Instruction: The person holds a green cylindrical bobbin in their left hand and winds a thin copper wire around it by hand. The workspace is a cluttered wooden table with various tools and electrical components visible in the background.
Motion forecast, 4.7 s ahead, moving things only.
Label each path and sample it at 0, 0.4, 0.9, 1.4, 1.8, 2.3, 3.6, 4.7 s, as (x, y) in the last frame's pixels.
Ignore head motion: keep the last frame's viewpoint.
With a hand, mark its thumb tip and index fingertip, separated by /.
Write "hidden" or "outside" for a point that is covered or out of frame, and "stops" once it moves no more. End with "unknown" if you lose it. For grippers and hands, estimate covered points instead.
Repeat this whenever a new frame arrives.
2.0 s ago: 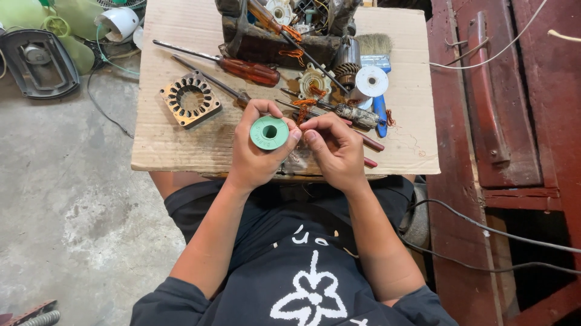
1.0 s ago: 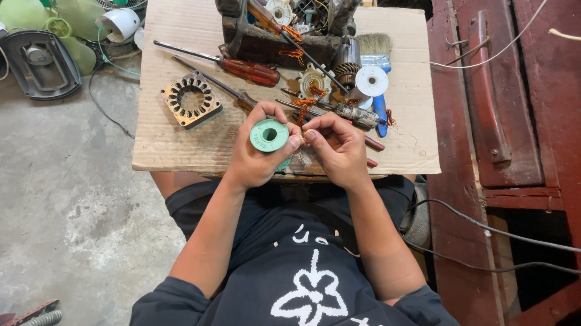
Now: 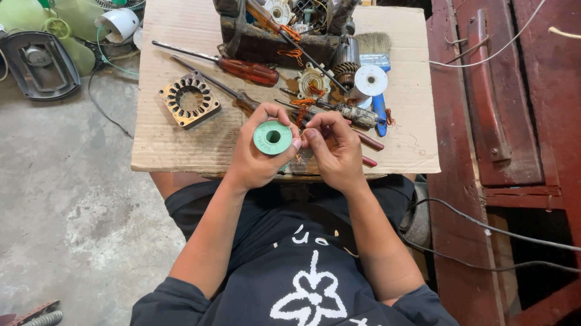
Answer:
thin loose copper wire: (300, 145) (295, 143) (301, 147) (301, 144) (302, 141) (302, 142) (305, 152) (322, 145)
left hand: (305, 143)/(292, 123) (291, 135)/(277, 120) (297, 141)/(287, 122) (295, 134)/(283, 118) (293, 132)/(280, 117) (296, 139)/(284, 122) (299, 139)/(285, 124) (294, 138)/(289, 123)
right hand: (310, 128)/(308, 126) (304, 131)/(301, 130) (317, 133)/(311, 133) (307, 137)/(311, 118) (311, 134)/(320, 115) (305, 139)/(305, 137) (345, 135)/(342, 154) (344, 150)/(348, 149)

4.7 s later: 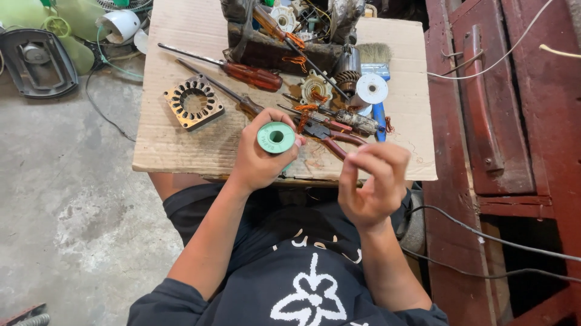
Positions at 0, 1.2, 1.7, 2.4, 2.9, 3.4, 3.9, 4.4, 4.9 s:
green bobbin wound with copper wire: (276, 139) (256, 133) (272, 144) (283, 145) (281, 141) (291, 132) (309, 127) (311, 163) (325, 141)
thin loose copper wire: (327, 149) (376, 132) (302, 145) (328, 161) (348, 162) (339, 169) (302, 175) (328, 150) (328, 153)
left hand: (299, 142)/(295, 128) (284, 129)/(277, 122) (296, 143)/(292, 133) (309, 146)/(302, 135) (307, 141)/(297, 129) (302, 143)/(299, 110) (287, 137)/(289, 117) (289, 146)/(315, 134) (322, 167)/(314, 128)
right hand: (348, 155)/(352, 155) (404, 141)/(406, 142) (310, 148)/(306, 127) (334, 165)/(330, 165) (362, 163)/(355, 163) (349, 169)/(343, 167) (310, 176)/(303, 175) (329, 144)/(329, 146) (331, 152)/(329, 153)

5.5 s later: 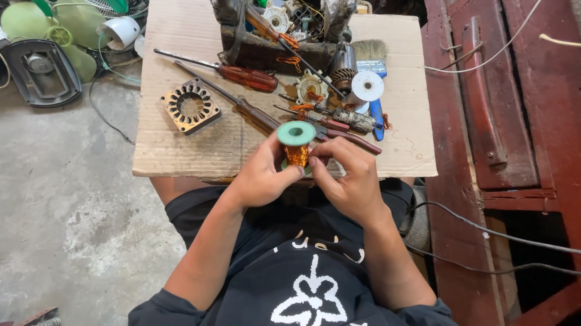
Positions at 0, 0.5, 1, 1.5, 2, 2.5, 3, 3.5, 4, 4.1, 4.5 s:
green bobbin wound with copper wire: (296, 146) (272, 136) (270, 140) (266, 140) (275, 148) (272, 151) (266, 146) (279, 164) (266, 151) stops
thin loose copper wire: (310, 158) (303, 147) (301, 149) (299, 149) (306, 150) (305, 157) (301, 155) (307, 159) (302, 156) (306, 158) (311, 161)
left hand: (301, 171)/(308, 133) (301, 145)/(297, 140) (296, 144)/(299, 138) (294, 140)/(297, 134) (308, 155)/(307, 145) (302, 157)/(306, 149) (299, 152)/(300, 146) (308, 165)/(309, 162) (296, 152)/(299, 149) (299, 154)/(301, 149) (301, 153)/(303, 148)
right hand: (310, 155)/(311, 157) (308, 145)/(317, 141) (299, 154)/(305, 150) (305, 156)/(301, 155) (304, 150)/(308, 138) (310, 149)/(308, 144) (308, 147)/(306, 144) (311, 151)/(309, 150) (304, 160)/(312, 133) (312, 154)/(316, 134) (318, 147)/(323, 138)

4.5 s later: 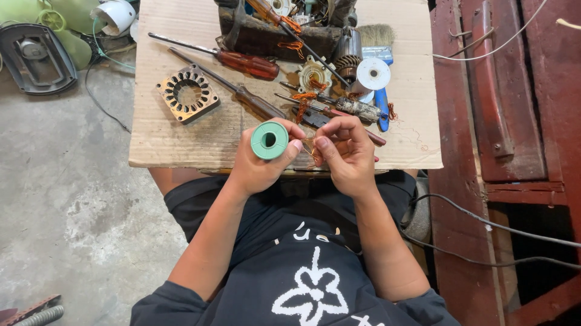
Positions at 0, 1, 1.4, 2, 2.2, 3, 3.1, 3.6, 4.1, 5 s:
green bobbin wound with copper wire: (270, 141) (267, 144) (275, 147) (272, 147) (271, 145) (271, 143) (275, 144) (256, 142) (264, 143) (271, 161)
thin loose copper wire: (313, 152) (305, 149) (313, 143) (313, 140) (312, 143) (313, 143) (317, 141) (325, 154) (345, 143) (316, 168)
left hand: (302, 144)/(305, 138) (302, 140)/(305, 133) (308, 146)/(309, 141) (303, 149)/(309, 146) (303, 147)/(307, 144) (306, 146)/(307, 137) (306, 151)/(309, 145) (292, 137)/(294, 141) (303, 142)/(303, 147) (280, 147)/(290, 167)
right hand: (321, 138)/(326, 129) (302, 157)/(308, 140) (323, 139)/(325, 130) (326, 131)/(316, 128) (312, 143)/(308, 122) (320, 137)/(323, 127) (321, 136)/(325, 126) (330, 144)/(325, 143) (372, 144)/(362, 110) (317, 164)/(318, 171)

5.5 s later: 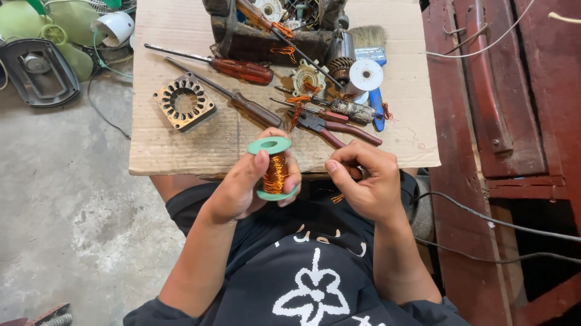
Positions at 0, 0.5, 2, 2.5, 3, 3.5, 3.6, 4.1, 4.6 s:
green bobbin wound with copper wire: (274, 169) (299, 154) (287, 116) (291, 159) (289, 139) (288, 142) (286, 138) (279, 141) (272, 138)
thin loose copper wire: (332, 181) hidden (320, 184) (308, 165) (302, 167) (317, 169) (316, 169) (310, 153) (309, 151)
left hand: (262, 151)/(290, 147) (291, 156)/(297, 139) (277, 131)/(271, 110) (293, 161)/(288, 158) (298, 144)/(284, 107) (305, 147)/(305, 133) (301, 138)/(301, 128) (300, 143)/(293, 131) (297, 140)/(289, 131)
right hand: (329, 162)/(330, 168) (313, 159)/(310, 161) (323, 178)/(326, 189) (309, 162)/(312, 169) (305, 168)/(305, 162) (314, 154)/(316, 138) (315, 152)/(317, 137) (314, 148)/(313, 138) (315, 150)/(314, 142)

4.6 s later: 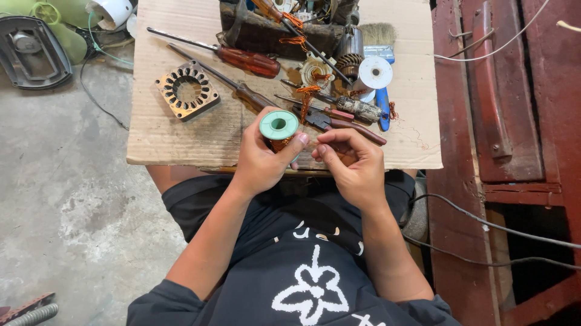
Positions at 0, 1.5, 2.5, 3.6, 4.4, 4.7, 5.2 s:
green bobbin wound with copper wire: (280, 132) (282, 135) (272, 135) (290, 141) (289, 136) (292, 138) (294, 138)
thin loose copper wire: (316, 147) (319, 147) (302, 142) (314, 146) (342, 159) (331, 153) (322, 146)
left hand: (305, 135)/(297, 126) (300, 140)/(299, 128) (297, 145)/(290, 129) (310, 154)/(306, 133) (309, 147)/(304, 131) (313, 152)/(306, 133) (310, 160)/(308, 132)
right hand: (321, 147)/(321, 138) (317, 150)/(321, 135) (303, 138)/(300, 135) (323, 141)/(317, 144) (322, 145)/(333, 132) (322, 143)/(326, 138) (324, 142)/(322, 139)

